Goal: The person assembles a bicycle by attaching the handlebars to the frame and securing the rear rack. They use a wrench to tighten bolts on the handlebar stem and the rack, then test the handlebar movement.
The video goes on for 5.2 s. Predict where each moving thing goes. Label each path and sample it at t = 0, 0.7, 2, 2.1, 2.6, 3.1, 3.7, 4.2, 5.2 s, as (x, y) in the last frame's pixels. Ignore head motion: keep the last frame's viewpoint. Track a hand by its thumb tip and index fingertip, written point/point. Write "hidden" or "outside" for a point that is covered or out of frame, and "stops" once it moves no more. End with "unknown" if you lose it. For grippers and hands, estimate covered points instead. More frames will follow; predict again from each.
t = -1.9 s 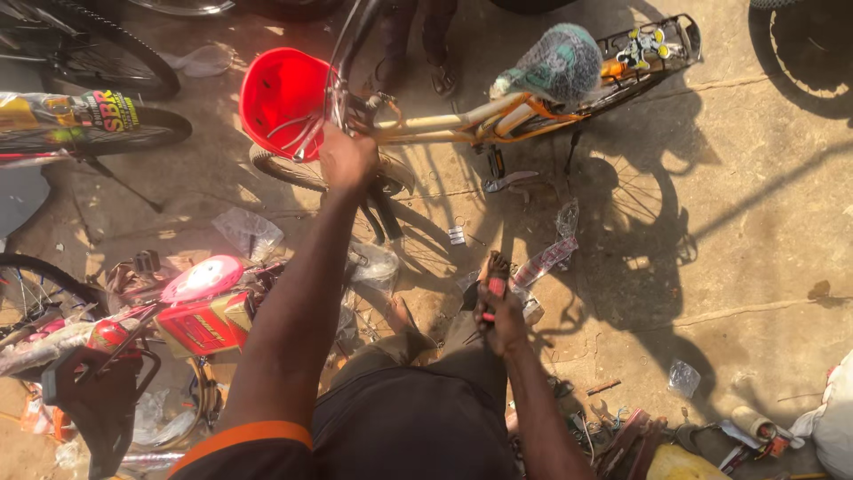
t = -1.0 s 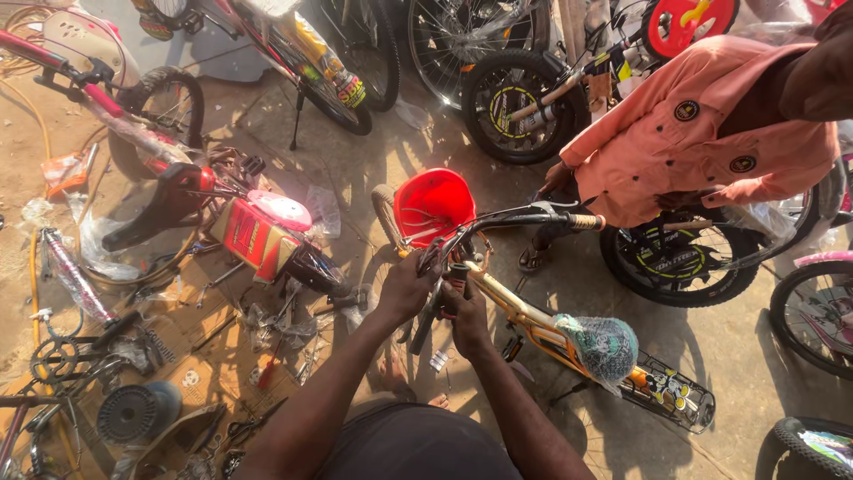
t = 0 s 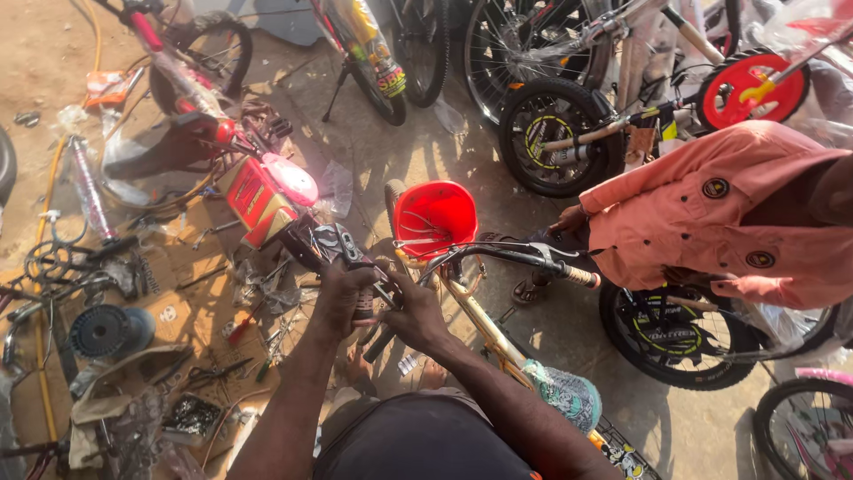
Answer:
orange and cream child's bicycle with red basket: (490, 333) (491, 360) (470, 336) (457, 323) (460, 325) (458, 335) (470, 350) (463, 335) (468, 302)
red-handled groove-joint pliers: (371, 273) (453, 302) (470, 317) (483, 309) (452, 330) (459, 326) (428, 329) (347, 348) (365, 333)
left hand: (373, 275)/(369, 256) (390, 342)/(382, 315) (404, 352)/(396, 310) (406, 347)/(398, 312) (403, 338)/(403, 318) (399, 337)/(398, 319) (370, 327)/(377, 322) (358, 339)/(362, 325) (371, 340)/(366, 341)
right hand: (385, 313)/(388, 270) (448, 313)/(444, 304) (462, 338)/(464, 314) (477, 322)/(483, 309) (449, 348)/(440, 330) (463, 344)/(467, 318) (423, 369)/(442, 319) (426, 265)/(426, 258) (413, 219)/(416, 219)

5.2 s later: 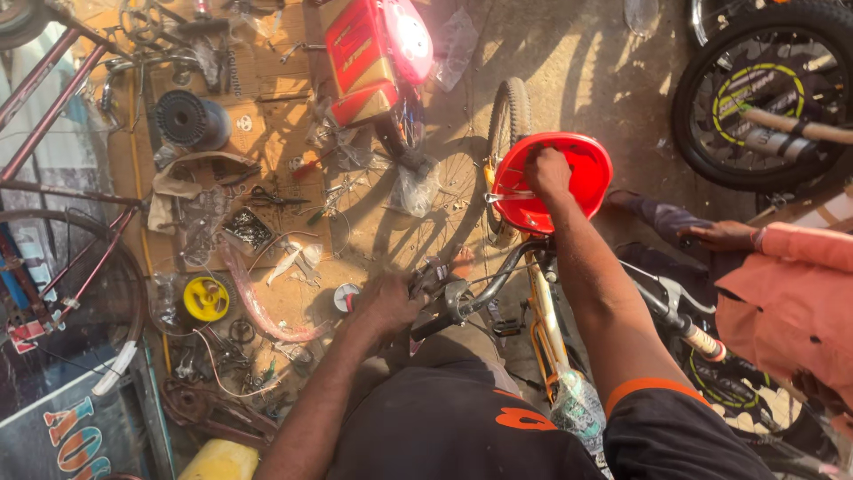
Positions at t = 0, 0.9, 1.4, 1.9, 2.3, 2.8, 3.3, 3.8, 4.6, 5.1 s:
orange and cream child's bicycle with red basket: (544, 313) (533, 330) (530, 334) (527, 335) (527, 325) stops
red-handled groove-joint pliers: (420, 287) (444, 274) (433, 279) (437, 276) (443, 275) (449, 273) (446, 273) (443, 274) (448, 272) (450, 267)
small metal socket wrench with red centre: hidden (472, 348) (476, 335) (470, 334) (474, 340) (476, 339) (480, 336) (474, 337) (478, 330) (478, 331)
left hand: (423, 300)/(418, 292) (457, 292)/(439, 285) (456, 291)/(439, 283) (461, 293)/(452, 279) (458, 290)/(469, 278) stops
right hand: (527, 159)/(530, 159) (476, 351)/(494, 348) (482, 340)/(499, 341) (466, 331)/(473, 321) (473, 344)/(477, 348) (473, 340)/(476, 344) (481, 334)/(479, 333) (469, 338)/(478, 329) (486, 343)/(496, 335) (493, 340)/(481, 333)

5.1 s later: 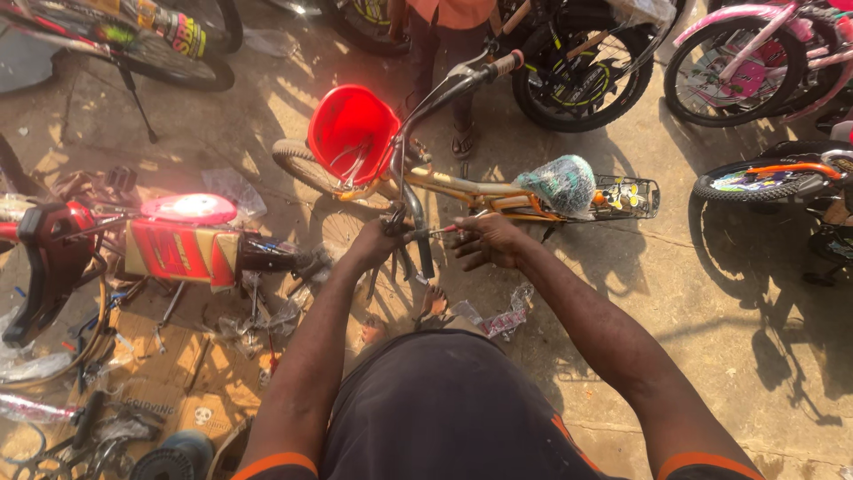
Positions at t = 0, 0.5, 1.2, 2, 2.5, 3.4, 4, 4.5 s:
red-handled groove-joint pliers: (396, 237) (394, 242) (395, 244) (393, 242) (378, 259) (355, 248) (461, 206) (474, 242)
small metal socket wrench with red centre: (453, 228) (465, 226) (462, 228) (454, 232) (491, 191) (362, 224) (364, 222) hidden
left hand: (411, 237)/(412, 229) (409, 238)/(410, 231) (413, 240)/(411, 234) (404, 248)/(400, 236) (385, 235)/(390, 232) (330, 205)/(352, 211) (376, 206)/(371, 225) (442, 279)/(414, 267)
right hand: (463, 216)/(457, 228) (482, 213)/(489, 215) (483, 213)/(483, 222) (465, 241)/(460, 245) (481, 189)/(477, 182) (400, 292)/(378, 215) (450, 257)/(461, 205) (476, 249)/(458, 216)

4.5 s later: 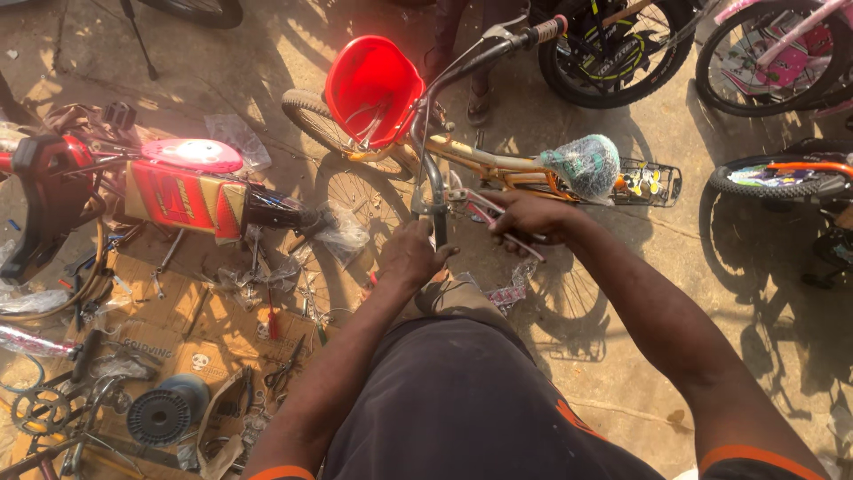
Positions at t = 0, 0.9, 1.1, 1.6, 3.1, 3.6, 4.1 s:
orange and cream child's bicycle with red basket: (486, 163) (500, 164) (505, 167) (518, 178) (500, 166) (494, 166) (492, 166)
red-handled groove-joint pliers: (493, 216) (496, 156) (521, 138) (538, 110) (543, 133) (567, 128) (566, 128)
left hand: (456, 252)/(427, 236) (470, 253)/(447, 262) (492, 250)/(472, 259) (434, 199)/(423, 221) (451, 182)/(445, 195) stops
right hand: (495, 224)/(479, 188) (516, 172)/(489, 148) (520, 155)/(516, 114) (540, 152)/(526, 107) (566, 184)/(558, 142) (586, 177)/(580, 141) (579, 175)/(575, 144)

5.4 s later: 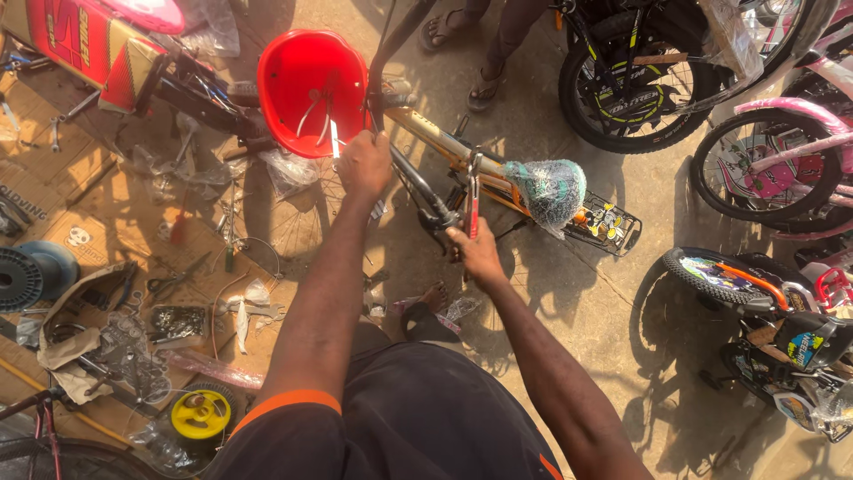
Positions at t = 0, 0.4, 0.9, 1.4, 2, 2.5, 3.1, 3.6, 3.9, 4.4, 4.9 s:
red-handled groove-joint pliers: (472, 207) (386, 172) (427, 196) (410, 66) (338, 6) (333, 21) (344, 43) stops
small metal socket wrench with red centre: (376, 203) (361, 188) (338, 164) (304, 130) (320, 178) (294, 165) (323, 32) hidden hidden hidden hidden
small steel cutting pliers: hidden hidden hidden hidden hidden (363, 39) outside (513, 128) (505, 231) (517, 312) (573, 334)
handlebar grip with pink end: hidden hidden (310, 182) (328, 181) (333, 207) (324, 198) (353, 110) (379, 32) (372, 27) (372, 27) hidden
left hand: (386, 131)/(375, 145) (378, 122)/(351, 135) (385, 147)/(356, 139) (299, 127)/(307, 107) (327, 169)/(328, 152) (328, 173)/(323, 153) (334, 18)/(333, 4) (428, 42)/(415, 28) (478, 248)/(482, 216) (518, 323)/(506, 332) (571, 281)/(556, 282)
right hand: (447, 227)/(457, 223) (358, 193)/(359, 193) (409, 217)/(413, 215) (403, 53)/(392, 63) (349, 35)/(343, 28) (332, 48)/(334, 49) outside (550, 145)/(544, 134) (525, 225)/(519, 218) (512, 324)/(538, 293) (557, 355)/(554, 342)

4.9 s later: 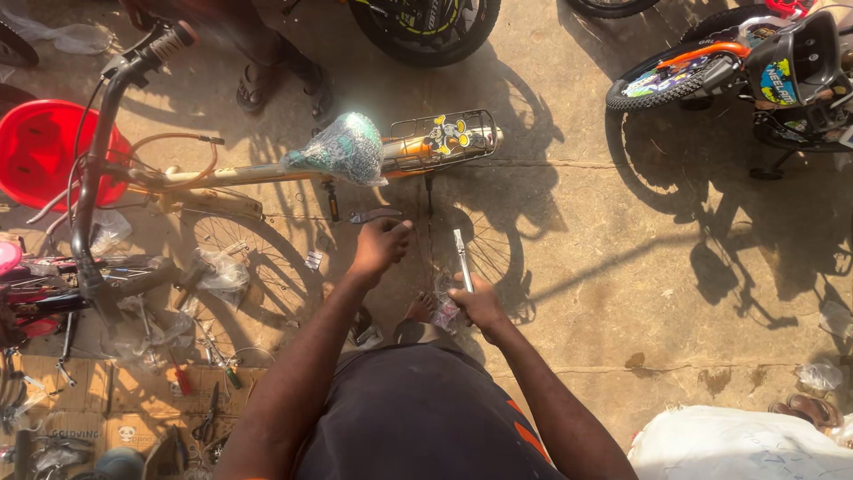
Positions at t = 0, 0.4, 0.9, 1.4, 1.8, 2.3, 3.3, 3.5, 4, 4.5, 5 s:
orange and cream child's bicycle with red basket: (253, 175) (253, 168) (280, 156) (368, 160) (369, 152) (324, 205) (250, 262) (248, 261) (262, 267) stops
small steel cutting pliers: (462, 261) (485, 212) (503, 137) (416, 121) (435, 95) (417, 164) (400, 248) (376, 256) (367, 261) (365, 258) (374, 261)
left hand: (409, 222)/(409, 230) (378, 144)/(376, 144) (416, 123)/(410, 112) (406, 135)/(387, 137) (430, 159)/(419, 184) (451, 214)/(458, 221) (397, 315)/(396, 344) (391, 313)/(389, 343) (395, 314)/(392, 346) (402, 321)/(399, 351) (405, 320)/(402, 350)
right hand: (452, 293)/(457, 280) (475, 229)/(474, 220) (509, 159)/(501, 155) (431, 121)/(418, 122) (442, 113)/(434, 107) (422, 181)/(426, 182) (408, 246)/(399, 252) (387, 252)/(376, 261) (374, 263)/(374, 270) (368, 255)/(379, 243) (384, 264)/(392, 260)

